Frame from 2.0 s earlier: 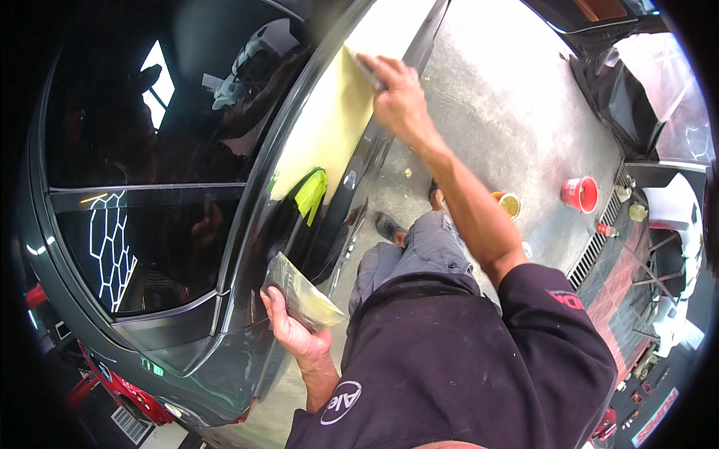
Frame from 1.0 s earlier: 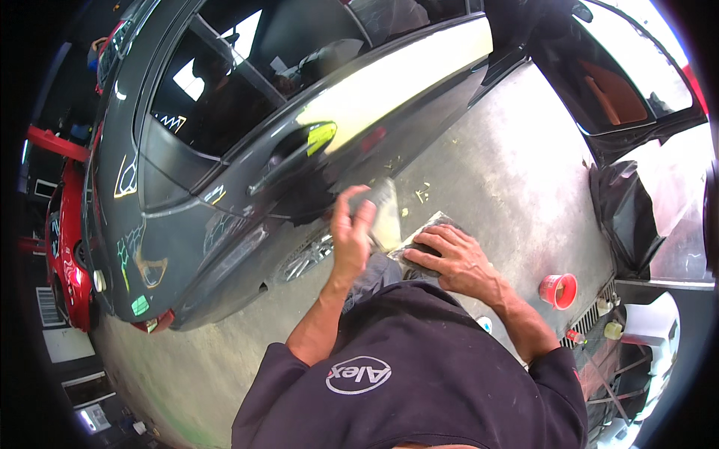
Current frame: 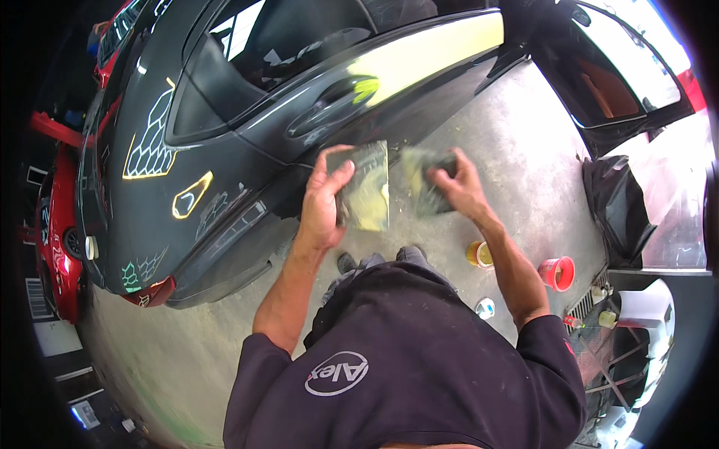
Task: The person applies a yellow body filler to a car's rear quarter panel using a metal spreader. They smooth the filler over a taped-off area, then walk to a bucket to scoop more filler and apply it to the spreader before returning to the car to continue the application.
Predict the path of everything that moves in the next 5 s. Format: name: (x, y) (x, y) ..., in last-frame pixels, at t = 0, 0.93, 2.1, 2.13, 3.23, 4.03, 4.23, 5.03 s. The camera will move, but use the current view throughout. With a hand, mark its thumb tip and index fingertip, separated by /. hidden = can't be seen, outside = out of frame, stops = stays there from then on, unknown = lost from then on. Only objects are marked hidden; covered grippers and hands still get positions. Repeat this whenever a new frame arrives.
large metal spreader: (430, 182) (384, 93) (371, 81) (370, 80) (370, 75) (376, 84) (383, 76) (373, 86)
small metal spreader: (359, 186) (299, 226) (314, 229) stops
left hand: (353, 165)/(355, 151) (282, 212)/(279, 208) (296, 218)/(290, 213) stops
right hand: (435, 177)/(433, 164) (394, 115)/(373, 82) (376, 100)/(353, 77) (376, 100)/(353, 77) (378, 96)/(353, 74) (382, 105)/(357, 80) (388, 95)/(368, 70) (382, 104)/(360, 78)

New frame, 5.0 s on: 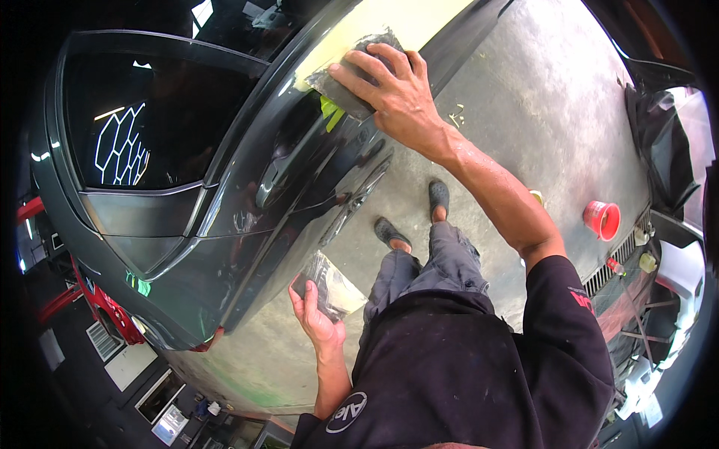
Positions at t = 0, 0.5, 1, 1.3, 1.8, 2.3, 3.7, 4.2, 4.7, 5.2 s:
large metal spreader: (357, 75) (370, 74) (351, 84) (360, 94) (378, 249) (396, 210) (332, 32) (333, 26) (329, 36) (327, 30)
small metal spreader: (329, 286) (328, 286) (326, 286) (326, 285) (339, 238) (333, 239) (513, 188) (521, 170) stops
left hand: (306, 283)/(300, 270) (306, 283)/(297, 269) (305, 283)/(299, 270) (305, 281)/(300, 269) (322, 230)/(324, 211) (308, 231)/(303, 210) (511, 207)/(503, 206) (519, 189)/(511, 191) (521, 188)/(513, 187) (520, 185)/(513, 185)
right hand: (380, 95)/(331, 74) (391, 90)/(360, 57) (361, 111)/(343, 68) (370, 123)/(345, 85) (394, 272)/(360, 282) (443, 237)/(369, 233) (352, 9)/(352, 48) (345, 5)/(351, 45) (340, 15)/(349, 52) (332, 7)/(348, 45)

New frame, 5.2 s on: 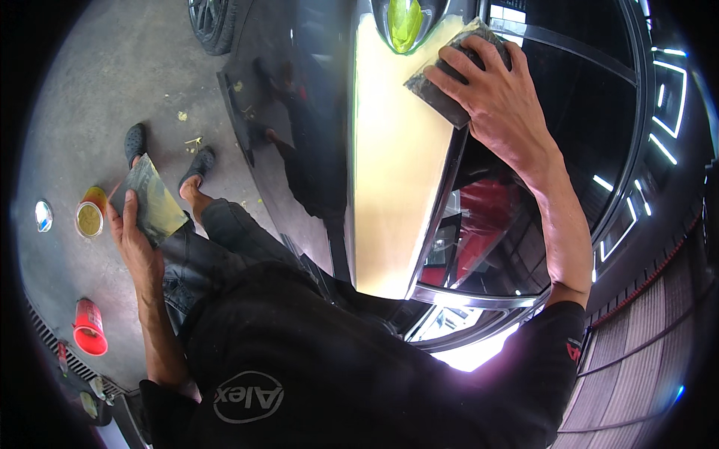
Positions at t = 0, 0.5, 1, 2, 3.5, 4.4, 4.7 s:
large metal spreader: (457, 73) (459, 59) (472, 82) (465, 78) (446, 107) (434, 175) (495, 85)
small metal spreader: (148, 201) (156, 200) (159, 201) (164, 193) (169, 199) (266, 186) (237, 179)
left hand: (128, 193)/(128, 182) (134, 192)/(132, 180) (137, 190)/(136, 180) (142, 184)/(141, 172) (148, 193)/(147, 181) (236, 161)/(248, 132) (210, 162)/(218, 141)
right hand: (464, 95)/(433, 71) (466, 78)/(436, 54) (480, 95)/(449, 78) (474, 97)/(446, 77) (451, 122)/(433, 90) (439, 189)/(420, 166) (480, 98)/(469, 64)

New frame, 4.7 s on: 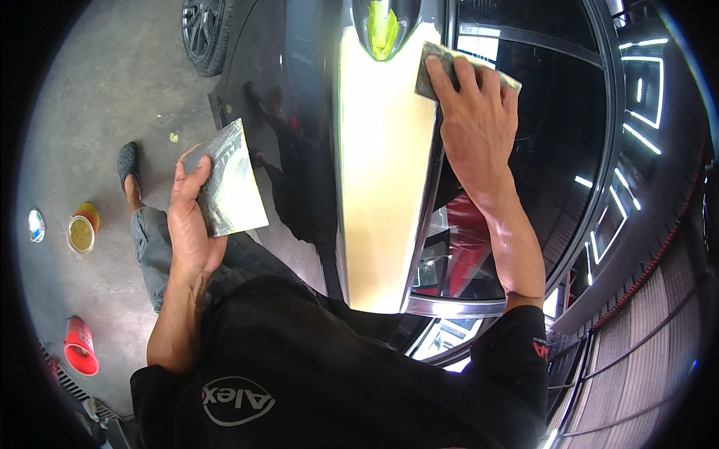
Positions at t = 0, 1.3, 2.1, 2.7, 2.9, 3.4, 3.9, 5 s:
large metal spreader: (466, 81) (468, 135) hidden hidden hidden hidden hidden hidden
small metal spreader: (228, 180) (340, 224) hidden hidden hidden hidden hidden hidden
left hand: (204, 160)/(211, 144) (330, 185)/(338, 166) unknown
right hand: (454, 96)/(440, 64) (491, 120)/(460, 103) unknown

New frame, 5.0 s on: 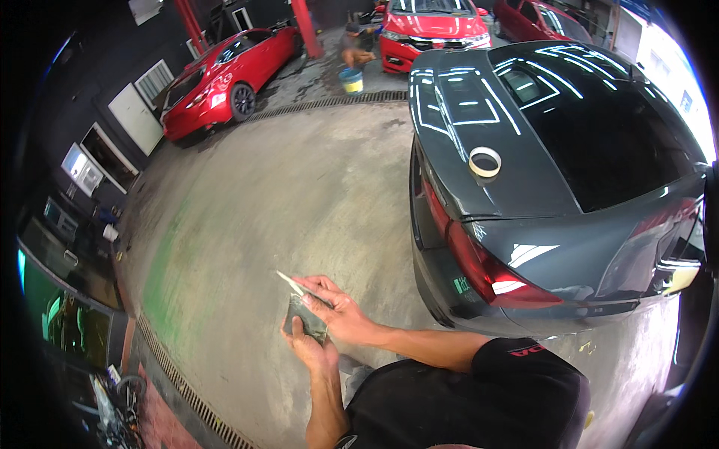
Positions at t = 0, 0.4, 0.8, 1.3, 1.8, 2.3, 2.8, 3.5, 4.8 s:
large metal spreader: (306, 292) (279, 228) (216, 208) (196, 183) (217, 126) (244, 120) (245, 108) (269, 86) (244, 87)
small metal spreader: (304, 320) (291, 275) (240, 243) (218, 216) (227, 158) (233, 127) (231, 118) (260, 97) (245, 92)
left hand: (294, 320)/(293, 309) (276, 271)/(283, 262) (231, 239)/(233, 234) (210, 204)/(217, 198) (226, 147)/(232, 142) (226, 126)/(227, 125) (225, 115)/(227, 116) (257, 94)/(262, 94) (242, 90)/(244, 92)
right hand: (305, 302)/(293, 283) (275, 238)/(269, 220) (215, 213)/(213, 202) (199, 196)/(189, 181) (217, 137)/(212, 123) (240, 121)/(242, 119) (244, 98)/(250, 105) (274, 77)/(273, 87) (284, 73)/(287, 75)

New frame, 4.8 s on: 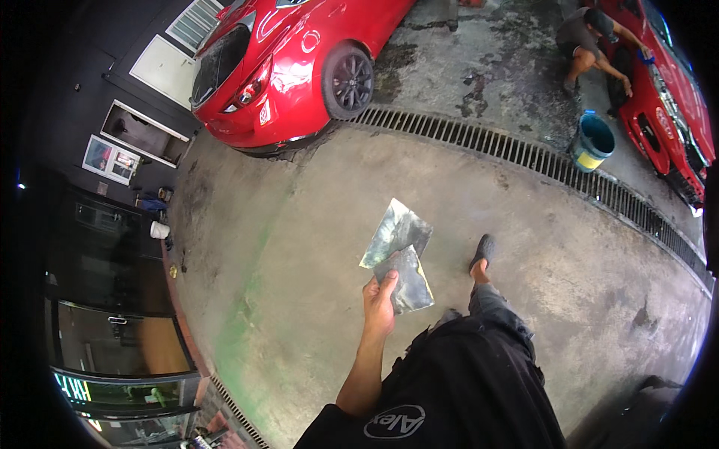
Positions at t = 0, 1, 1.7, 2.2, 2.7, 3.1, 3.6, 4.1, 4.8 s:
large metal spreader: (395, 232) (457, 69) (491, 55) (536, 92) (472, 144) (449, 177) (389, 80) (402, 61) (342, 43)
small metal spreader: (404, 280) (458, 95) (474, 71) (508, 104) (433, 143) (401, 127) (377, 82) (371, 60) (330, 50)
left hand: (392, 272)/(395, 258) (452, 83)/(458, 88) (477, 61)/(485, 65) (512, 94)/(525, 102) (443, 134)/(457, 150) (411, 117)/(419, 127) (385, 71)/(395, 77) (379, 52)/(381, 55) (340, 41)/(348, 42)
right hand: (576, 298)/(574, 288) (566, 144)/(563, 148) (569, 126)/(574, 138) (608, 34)/(642, 64) (464, 163)/(472, 159) (458, 184)/(467, 182) (402, 65)/(406, 74) (406, 55)/(416, 58) (338, 36)/(361, 39)

